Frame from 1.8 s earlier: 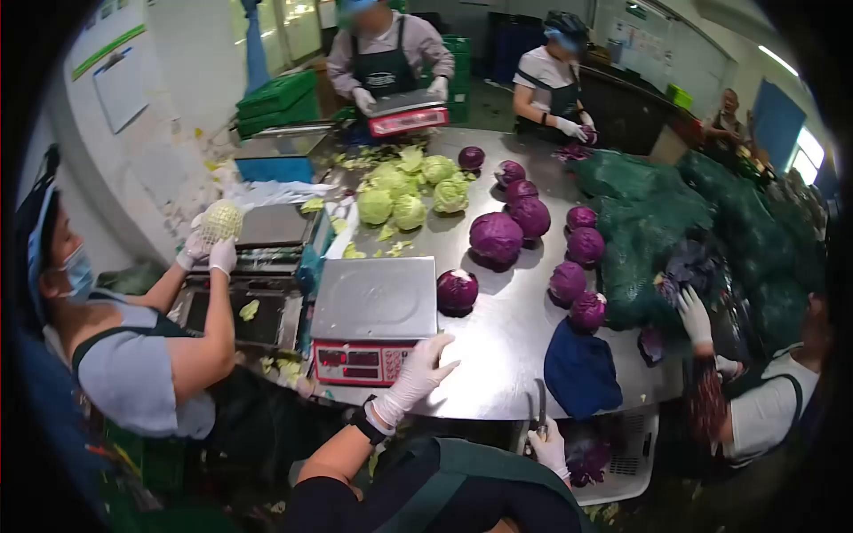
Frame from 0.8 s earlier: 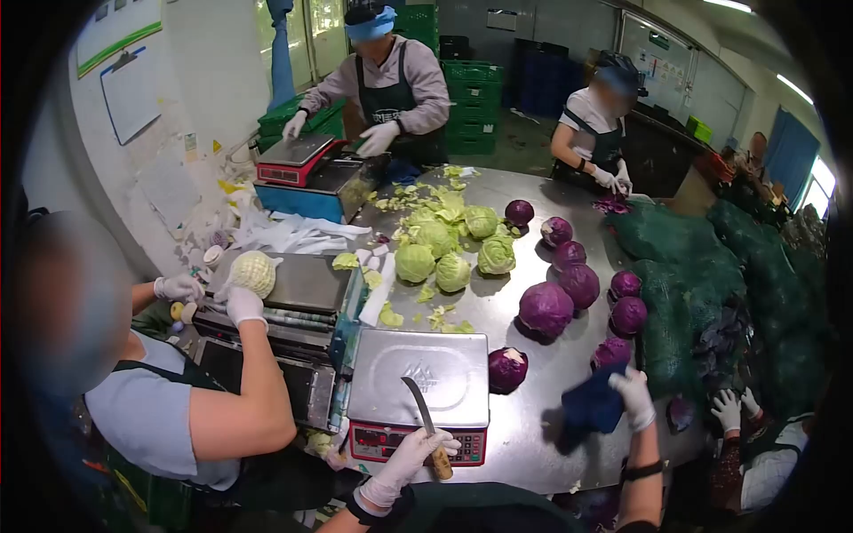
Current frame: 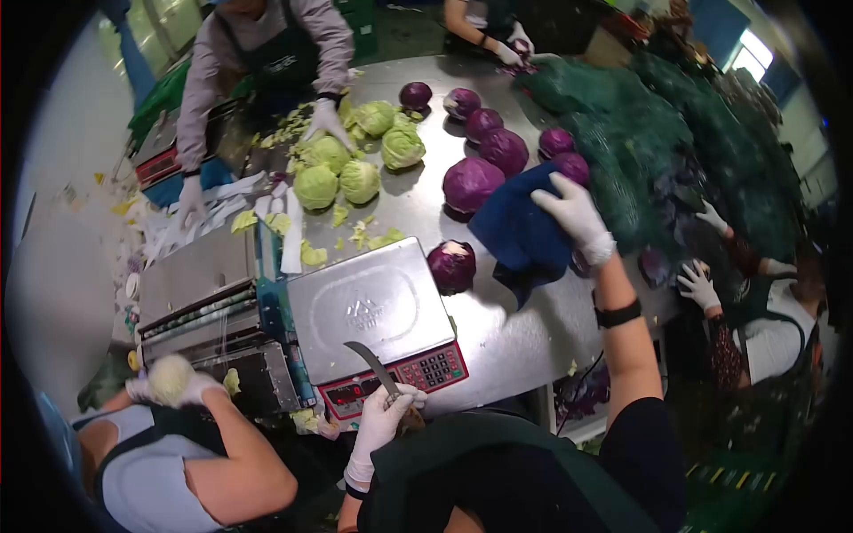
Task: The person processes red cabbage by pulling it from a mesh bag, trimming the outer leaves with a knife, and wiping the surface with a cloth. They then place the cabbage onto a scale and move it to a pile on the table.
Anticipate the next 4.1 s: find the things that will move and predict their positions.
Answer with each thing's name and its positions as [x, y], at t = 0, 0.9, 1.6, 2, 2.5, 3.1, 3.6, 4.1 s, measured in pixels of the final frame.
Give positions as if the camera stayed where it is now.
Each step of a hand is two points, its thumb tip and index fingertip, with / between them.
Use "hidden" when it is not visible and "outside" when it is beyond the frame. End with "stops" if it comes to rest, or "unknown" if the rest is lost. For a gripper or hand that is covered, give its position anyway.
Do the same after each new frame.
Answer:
curved knife with wooden handle: [385, 377] [431, 355] [508, 335] [534, 337] [523, 322] [491, 329] [438, 353] [603, 219]
dark blue cloth: [524, 233] [543, 344] [540, 350] [628, 308] [631, 289] [505, 319] stops
trimmed red cabbage with white stem: [596, 249] [596, 249] [596, 249] [596, 249] [596, 249] [596, 249] [555, 204] [537, 173]
small trimmed red cabbage: [566, 214] [566, 214] [566, 214] [566, 214] [566, 214] [566, 214] [537, 173] [521, 140]
left hand: [409, 394]/[415, 392] [455, 373]/[458, 367] [518, 340]/[519, 340] [542, 330]/[540, 334] [539, 328]/[530, 332] [509, 339]/[512, 339] [457, 352]/[461, 353] [616, 231]/[610, 220]
right hand: [537, 193]/[543, 187] [533, 383]/[527, 382] [571, 367]/[571, 358] [614, 339]/[616, 326] [653, 308]/[661, 302] [612, 318]/[617, 283] [540, 202]/[574, 202] [602, 265]/[585, 252]

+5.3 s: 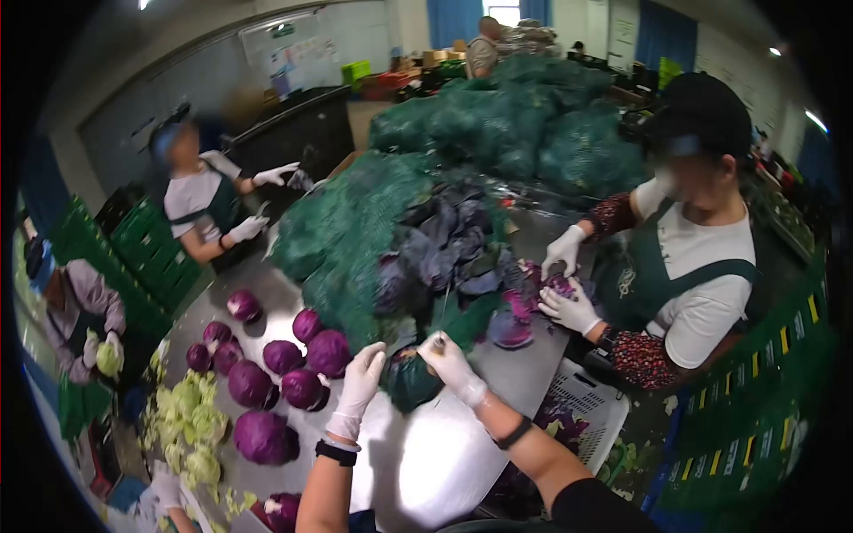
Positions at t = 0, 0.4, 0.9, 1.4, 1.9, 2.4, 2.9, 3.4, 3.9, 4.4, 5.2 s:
curved knife with wooden handle: [443, 328] [476, 392] [507, 404] [475, 478] [445, 515] [454, 508] [428, 501] [452, 472] [451, 474] [450, 476] [426, 455]
green mesh bag of cabbages: [380, 253] [386, 282] stops
red cabbage with dark outer leaves: [411, 376] [421, 378] [459, 417] [406, 511] [419, 511] [423, 510] [410, 521] [403, 518] [409, 527] [397, 523] [404, 495]
left hand: [383, 355]/[381, 346] [403, 377]/[385, 364] [452, 437]/[429, 409] outside/[379, 500] outside/[396, 506] [448, 526]/[404, 503] [413, 532]/[374, 512] [397, 529]/[373, 505] outside/[382, 513] [358, 523]/[371, 513] [421, 519]/[373, 495]
right hand: [422, 345]/[423, 346] [463, 394]/[458, 397] [489, 414]/[483, 402] [470, 488]/[469, 468] [452, 527]/[456, 525] [462, 517]/[464, 514] [433, 518]/[423, 496] [450, 481]/[453, 481] [417, 485]/[422, 482] [452, 506]/[452, 499] [424, 462]/[425, 461]

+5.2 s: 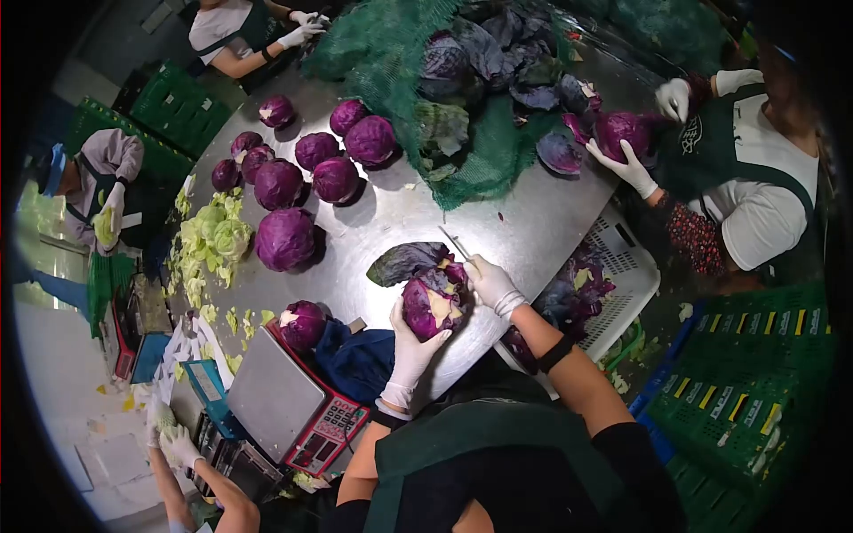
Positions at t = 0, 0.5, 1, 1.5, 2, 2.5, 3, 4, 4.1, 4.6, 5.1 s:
curved knife with wooden handle: [467, 256] [497, 255] [500, 253] [491, 263] [480, 273] [469, 284] [478, 294] [496, 314] [493, 321] [503, 317] [502, 296]
red cabbage with dark outer leaves: [435, 304] [435, 303] [447, 307] [450, 328] [436, 321] [458, 306] [458, 326] [463, 317] [464, 316] [472, 317] [461, 332]
left hand: [449, 334]/[402, 299] [439, 322]/[407, 275] [452, 332]/[413, 289] [460, 359]/[426, 312] [421, 329]/[413, 323] [463, 318]/[428, 289] [448, 341]/[424, 311] [473, 341]/[424, 305] [478, 341]/[429, 306] [488, 347]/[442, 312] [472, 353]/[425, 318]
right hand: [463, 263]/[464, 264] [495, 267]/[494, 274] [490, 259]/[493, 267] [474, 304]/[481, 270] [469, 304]/[467, 281] [475, 297]/[472, 276] [497, 299]/[514, 288] [494, 332]/[501, 339] [490, 334]/[501, 338] [499, 332]/[501, 340] [497, 327]/[504, 311]

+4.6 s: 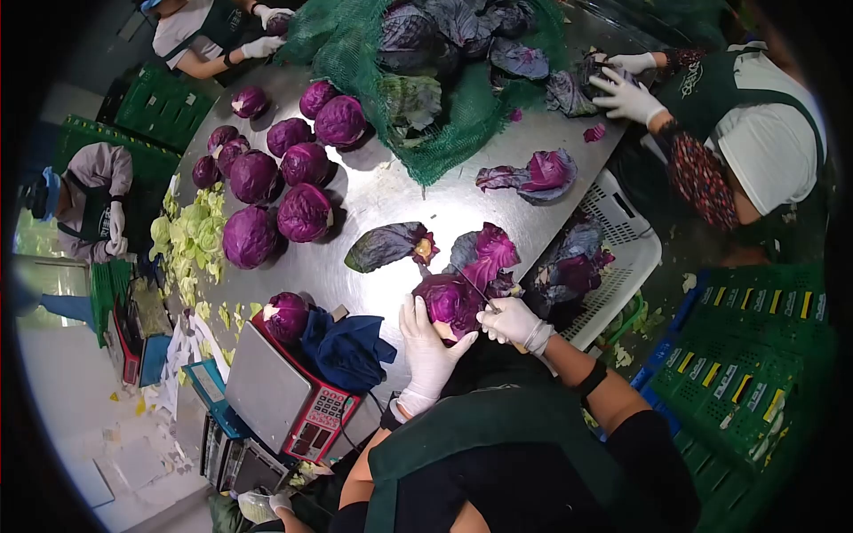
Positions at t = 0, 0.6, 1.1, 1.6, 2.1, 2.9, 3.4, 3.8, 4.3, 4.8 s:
curved knife with wooden handle: [485, 301] [484, 278] [483, 258] [463, 252] [501, 245] [548, 237] [553, 237] [525, 143] [445, 18] [448, 36]
red cabbage with dark outer leaves: [446, 305] [437, 320] [432, 323] [384, 321] [290, 267] [264, 246] stops
loose purple cabbage leaves: [485, 256] [485, 256] [488, 291] [468, 308] [486, 287] [560, 288] [560, 288] [560, 288] hidden hidden
left hand: [469, 334]/[417, 299] [452, 341]/[402, 305] [442, 346]/[400, 301] [409, 338]/[386, 305] [271, 292]/[290, 265] [490, 314]/[499, 296] [410, 207]/[415, 191] [359, 70]/[367, 61] [371, 60]/[357, 69] [360, 58]/[367, 62]
right hand: [481, 317]/[484, 326] [474, 315]/[482, 296] [483, 268]/[488, 265] [468, 289]/[473, 282] [515, 268]/[512, 250] [550, 260]/[543, 243] [555, 258]/[554, 243] [521, 156]/[509, 139] [421, 24]/[439, 14] [420, 39]/[439, 26]

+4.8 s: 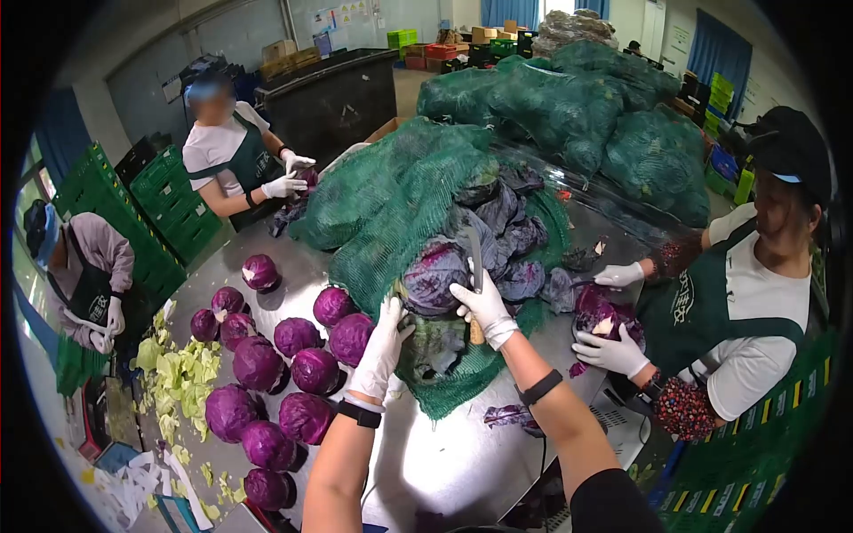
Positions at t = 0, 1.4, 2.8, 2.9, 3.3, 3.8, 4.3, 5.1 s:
curved knife with wooden handle: [477, 282] [550, 503] [451, 492] [447, 487] [453, 483] [431, 476] [611, 462] [436, 461]
red cabbage with dark outer leaves: [436, 278] [468, 488] [410, 499] [408, 495] [414, 499] [395, 509] outside [421, 524]
blue-purple cabbage leaf: hidden [513, 509] [483, 467] [483, 467] [483, 467] [453, 441] [592, 465] hidden
left hand: [392, 299]/[391, 291] [472, 490]/[450, 470] [414, 508]/[374, 482] [411, 504]/[371, 480] [415, 508]/[377, 483] [377, 520]/[348, 501] outside/[364, 524] outside/[386, 503]
right hand: [452, 288]/[468, 265] [543, 519]/[547, 517] [458, 510]/[460, 504] [454, 501]/[455, 494] [461, 501]/[459, 486] [437, 500]/[436, 474] [602, 483]/[601, 473] [446, 472]/[447, 461]

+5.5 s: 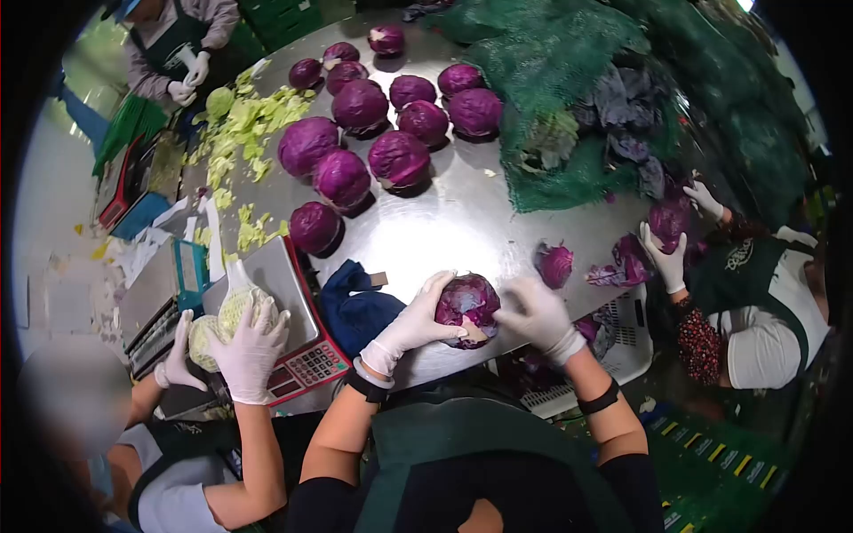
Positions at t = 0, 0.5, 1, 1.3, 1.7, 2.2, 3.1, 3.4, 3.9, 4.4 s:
curved knife with wooden handle: [524, 252] [544, 259] hidden hidden hidden [537, 283] [532, 253] [490, 273] [518, 236] [511, 294]
red cabbage with dark outer leaves: [467, 310] [456, 321] [460, 323] [464, 320] [446, 323] [470, 308] [478, 294] [481, 289] [484, 291] [481, 306]
left hand: [462, 337]/[455, 275] [448, 335]/[430, 283] [464, 331]/[421, 287] [464, 338]/[424, 297] [438, 338]/[409, 305] [470, 326]/[435, 283] [479, 299]/[468, 255] [482, 285]/[467, 248] [485, 288]/[468, 249] [473, 321]/[454, 272]
right hand: [508, 306]/[514, 276] [539, 282]/[540, 268] [494, 330]/[501, 303] [509, 307]/[511, 295] [509, 324]/[535, 286] [530, 308]/[536, 296] [527, 270]/[532, 248] [502, 286]/[508, 256] [520, 244]/[516, 237] [498, 314]/[516, 280]

